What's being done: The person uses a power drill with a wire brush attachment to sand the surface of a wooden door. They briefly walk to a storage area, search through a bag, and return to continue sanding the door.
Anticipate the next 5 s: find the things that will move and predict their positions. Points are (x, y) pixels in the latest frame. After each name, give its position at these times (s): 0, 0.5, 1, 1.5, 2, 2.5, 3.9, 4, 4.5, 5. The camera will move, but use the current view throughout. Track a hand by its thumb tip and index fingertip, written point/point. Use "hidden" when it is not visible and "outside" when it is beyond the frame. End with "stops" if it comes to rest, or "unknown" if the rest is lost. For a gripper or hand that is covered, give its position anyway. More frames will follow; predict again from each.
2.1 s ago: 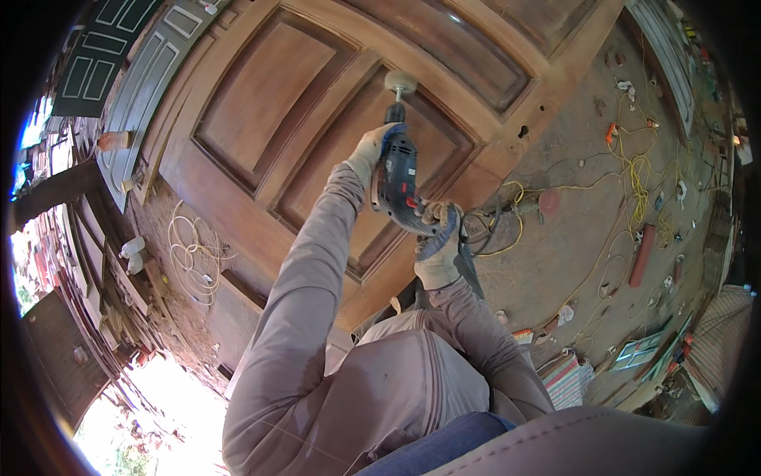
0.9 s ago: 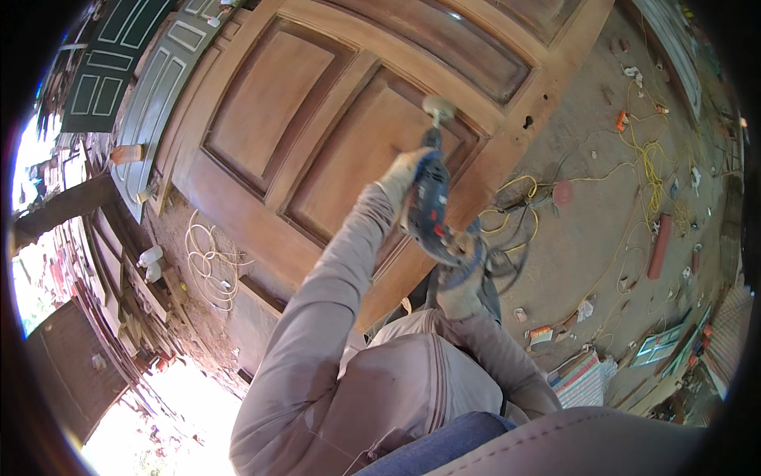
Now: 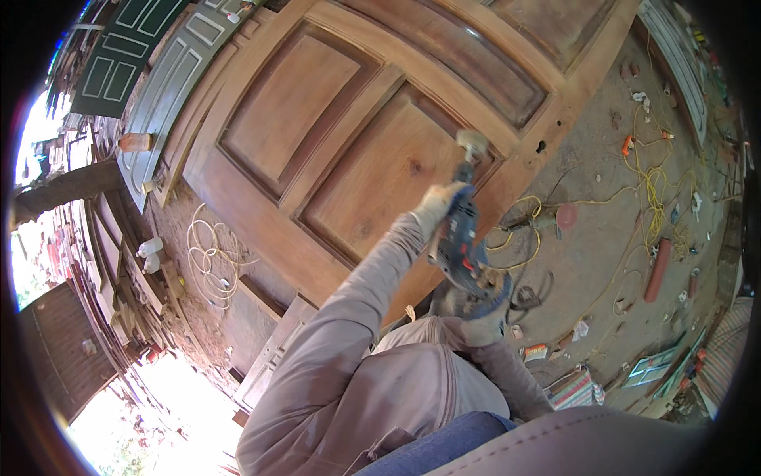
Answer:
dark power drill with brush attachment: (458, 233) (434, 172) (458, 165) (475, 159) (464, 167) (445, 187) (399, 236) (435, 201) (406, 203) (424, 205)
left hand: (463, 190)/(463, 189) (417, 130)/(424, 139) (423, 135)/(435, 141) (440, 126)/(452, 130) (427, 142)/(439, 144) (410, 159)/(424, 163) (368, 210)/(379, 207) (398, 173)/(411, 172) (367, 191)/(376, 185) (396, 211)/(398, 201)
right hand: (478, 277)/(484, 275) (491, 180)/(486, 192) (526, 149)/(512, 156) (541, 145)/(535, 160) (527, 167)/(520, 177) (502, 186)/(500, 202) (458, 210)/(460, 225) (494, 180)/(499, 197) (439, 144)/(456, 161) (389, 134)/(415, 141)

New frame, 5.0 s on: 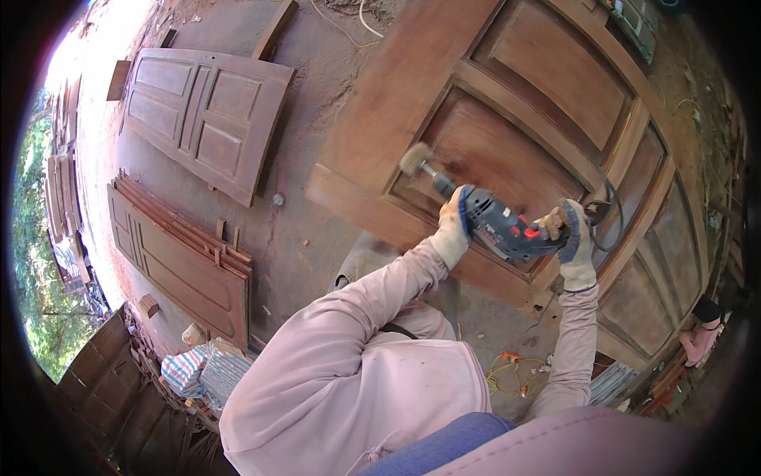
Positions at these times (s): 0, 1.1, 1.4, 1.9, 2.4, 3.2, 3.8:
dark power drill with brush attachment: (493, 221) (497, 215) (513, 189) (496, 228) (494, 218) (514, 320) (604, 263)
left hand: (466, 182)/(476, 182) (461, 185)/(470, 186) (478, 154)/(485, 159) (460, 195)/(467, 195) (464, 180)/(472, 181) (532, 280)/(526, 281) (589, 224)/(595, 230)
right hand: (574, 197)/(567, 221) (568, 198)/(563, 218) (587, 178)/(578, 200) (566, 205)/(563, 226) (570, 210)/(563, 231) (541, 367)/(529, 372) (656, 274)/(647, 283)

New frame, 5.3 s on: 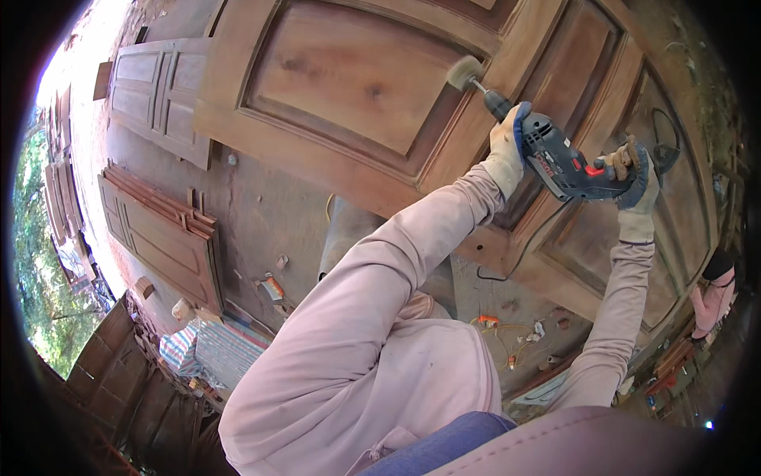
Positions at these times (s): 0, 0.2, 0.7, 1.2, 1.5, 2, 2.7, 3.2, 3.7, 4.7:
dark power drill with brush attachment: (549, 155) (512, 221) (507, 234) (507, 230) (559, 147) (510, 219) (534, 171) (525, 201) (521, 200) (382, 142)
left hand: (513, 113)/(521, 121) (482, 178)/(492, 182) (477, 190)/(487, 194) (481, 189)/(489, 193) (527, 96)/(534, 106) (481, 175)/(491, 179) (508, 125)/(515, 132) (495, 153)/(505, 158) (494, 154)/(504, 160) (430, 112)/(419, 117)
right hand: (635, 150)/(623, 168) (600, 204)/(592, 221) (598, 211)/(587, 231) (598, 208)/(587, 226) (646, 146)/(636, 162) (600, 204)/(590, 222) (624, 181)/(610, 201) (611, 194)/(600, 212) (609, 199)/(598, 218) (377, 209)/(368, 207)

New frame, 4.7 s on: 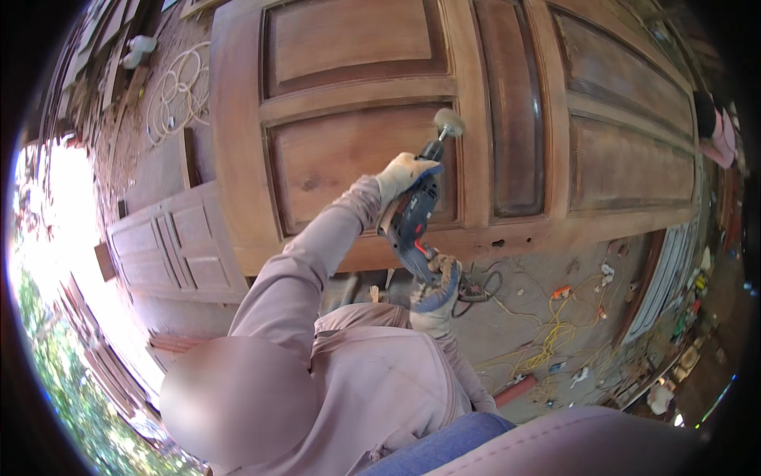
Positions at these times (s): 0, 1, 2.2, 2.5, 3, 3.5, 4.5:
dark power drill with brush attachment: (415, 212) (395, 200) (353, 185) (298, 179) (462, 168) (439, 170) (465, 171)
left hand: (434, 167)/(426, 175) (419, 153)/(410, 164) (354, 131)/(359, 142) (295, 131)/(304, 137) (461, 117)/(461, 129) (431, 120)/(432, 131) (463, 121)/(463, 132)
right hand: (444, 263)/(436, 266) (433, 250)/(427, 248) (411, 211)/(396, 228) (361, 187)/(352, 205) (525, 198)/(509, 210) (509, 197)/(497, 212) (531, 200)/(518, 212)

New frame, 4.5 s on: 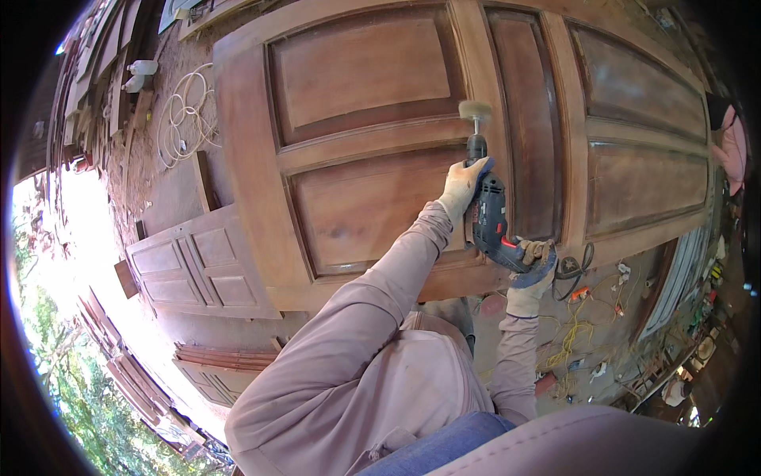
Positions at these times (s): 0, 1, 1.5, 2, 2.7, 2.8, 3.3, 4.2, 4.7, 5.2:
dark power drill with brush attachment: (490, 213) (458, 202) (427, 207) (437, 209) (378, 212) (423, 208) (372, 213) (360, 221) (327, 221) (335, 222)
left hand: (488, 159)/(487, 169) (450, 149)/(455, 158) (421, 153)/(429, 163) (434, 154)/(440, 164) (368, 161)/(377, 168) (415, 153)/(422, 161) (363, 163)/(370, 171) (350, 168)/(360, 175) (319, 174)/(332, 178) (327, 175)/(340, 177)
right hand: (552, 243)/(539, 255) (528, 230)/(512, 242) (501, 229)/(489, 240) (516, 233)/(501, 246) (451, 226)/(443, 242) (489, 233)/(478, 245) (447, 228)/(440, 243) (423, 240)/(412, 253) (380, 235)/(371, 252) (397, 240)/(390, 254)

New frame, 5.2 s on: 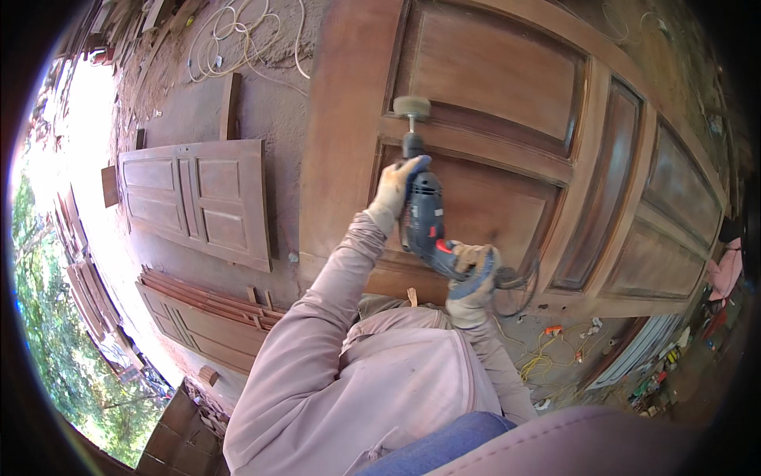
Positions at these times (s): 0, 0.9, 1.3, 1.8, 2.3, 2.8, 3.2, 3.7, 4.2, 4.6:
dark power drill with brush attachment: (423, 212) (519, 237) (453, 206) (536, 119) (543, 119) (453, 88) (562, 130) (561, 133) (555, 128) (557, 124)
left hand: (425, 159)/(432, 164) (535, 190)/(522, 196) (454, 149)/(456, 156) (533, 71)/(537, 83) (547, 75)/(550, 87) (442, 46)/(453, 60) (561, 87)/(562, 97) (565, 94)/(566, 102) (556, 85)/(559, 92) (552, 78)/(556, 83)
right hand: (490, 254)/(477, 264) (548, 285)/(536, 292) (527, 239)/(512, 250) (607, 147)/(595, 159) (609, 154)/(601, 164) (539, 108)/(528, 120) (622, 167)/(613, 177) (621, 174)/(610, 184) (618, 167)/(607, 178) (622, 162)/(610, 174)

